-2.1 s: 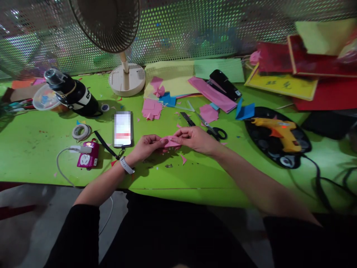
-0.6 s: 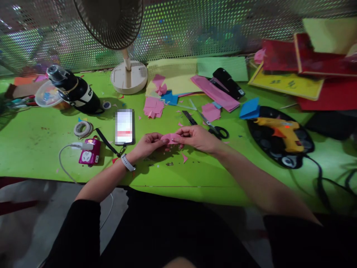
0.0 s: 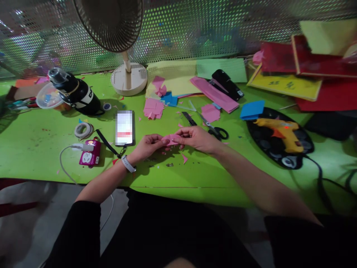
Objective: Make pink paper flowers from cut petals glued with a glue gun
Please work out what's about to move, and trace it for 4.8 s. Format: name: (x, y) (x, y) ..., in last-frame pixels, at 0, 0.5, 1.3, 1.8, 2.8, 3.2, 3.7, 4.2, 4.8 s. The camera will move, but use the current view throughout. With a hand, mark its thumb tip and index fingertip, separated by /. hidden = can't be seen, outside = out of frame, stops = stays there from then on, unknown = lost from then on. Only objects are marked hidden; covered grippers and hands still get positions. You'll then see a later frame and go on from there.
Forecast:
yellow and black utility knife: (190, 120) (190, 120) (190, 120) (195, 126) (189, 101) stops
folded blue paper: (252, 111) (252, 111) (252, 111) (252, 111) (252, 111) (252, 111) (248, 95) (221, 76) (245, 80)
left hand: (169, 141)/(168, 143) (169, 143)/(167, 142) (169, 140)/(166, 142) (167, 138)/(162, 139) (168, 139)/(163, 140) (169, 138)/(163, 139) (169, 139)/(165, 141) (169, 141)/(165, 144) (171, 140)/(166, 144)
right hand: (171, 141)/(172, 141) (172, 142)/(172, 141) (172, 140)/(172, 140) (195, 135)/(200, 133) (269, 110)/(268, 111) (318, 122)/(312, 123) (253, 94)/(251, 96) (225, 79)/(221, 83) (252, 88)/(246, 88)

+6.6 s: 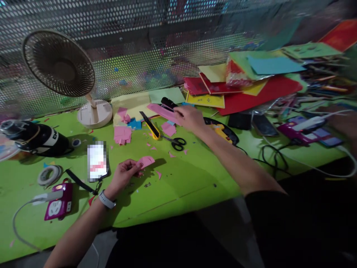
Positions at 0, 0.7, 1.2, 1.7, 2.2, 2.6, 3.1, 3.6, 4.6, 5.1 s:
stack of pink paper petals: (146, 162) (145, 162) (144, 159) (151, 168) (153, 168) (151, 168) (150, 168) (150, 167) (149, 170) hidden
black stapler: (170, 104) (176, 100) (167, 165) (168, 163) (168, 163) (165, 165) (166, 165) (167, 165) (167, 164) (168, 160)
left hand: (143, 165)/(141, 169) (141, 165)/(140, 168) (142, 161)/(141, 164) (153, 168)/(150, 170) (154, 167)/(150, 170) (155, 166)/(150, 167) (154, 167)/(150, 167) (154, 167)/(150, 167) (144, 152)/(144, 151) (174, 152)/(163, 155)
right hand: (175, 115)/(172, 114) (179, 104)/(181, 98) (173, 167)/(166, 162) (171, 165)/(163, 160) (166, 161)/(161, 153) (140, 149)/(137, 138) (137, 153)/(134, 140) (138, 152)/(136, 142) (142, 153)/(140, 148) (131, 149)/(128, 157)

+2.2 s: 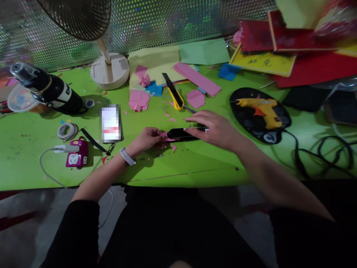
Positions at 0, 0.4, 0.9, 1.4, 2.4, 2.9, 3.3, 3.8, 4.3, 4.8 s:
black stapler: (187, 134) (183, 135) (183, 137) (184, 137) (184, 136) (188, 130) (187, 123) (184, 134) stops
left hand: (169, 137)/(164, 139) (169, 136)/(163, 137) (169, 137)/(163, 136) (169, 137)/(163, 136) (160, 119)/(160, 117) (198, 122)/(182, 125) (193, 118)/(181, 125) (176, 111)/(179, 107) (162, 134)/(159, 130) (162, 134)/(158, 131)
right hand: (186, 131)/(180, 122) (156, 114)/(153, 102) (152, 119)/(149, 104) (153, 118)/(151, 108) (157, 120)/(154, 116) (145, 114)/(141, 123) unknown

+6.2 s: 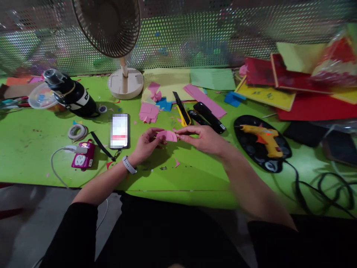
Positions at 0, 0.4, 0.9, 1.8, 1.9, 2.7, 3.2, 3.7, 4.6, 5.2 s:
left hand: (166, 137)/(164, 132) (166, 138)/(166, 134) (168, 141)/(167, 135) (167, 139)/(168, 144) (167, 139)/(168, 143) (159, 135)/(159, 129) (160, 138)/(163, 132) (166, 150)/(166, 141) (164, 139)/(161, 139) (163, 138)/(160, 136)
right hand: (179, 137)/(174, 134) (178, 141)/(171, 136) (171, 147)/(168, 142) (167, 138)/(169, 136) (167, 139)/(168, 137) (169, 141)/(171, 138) (170, 140)/(169, 139) (174, 145)/(173, 146) (171, 139)/(172, 134) (170, 136)/(172, 135)

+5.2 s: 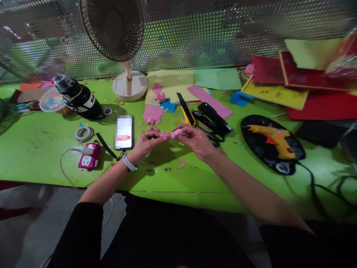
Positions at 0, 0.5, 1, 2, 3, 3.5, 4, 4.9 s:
right hand: (175, 137)/(176, 135) (173, 136)/(171, 135) (175, 136)/(174, 133) (174, 136)/(174, 136) (174, 142)/(174, 140) (178, 136)/(176, 135) (179, 130)/(177, 131) (175, 134)/(174, 135)

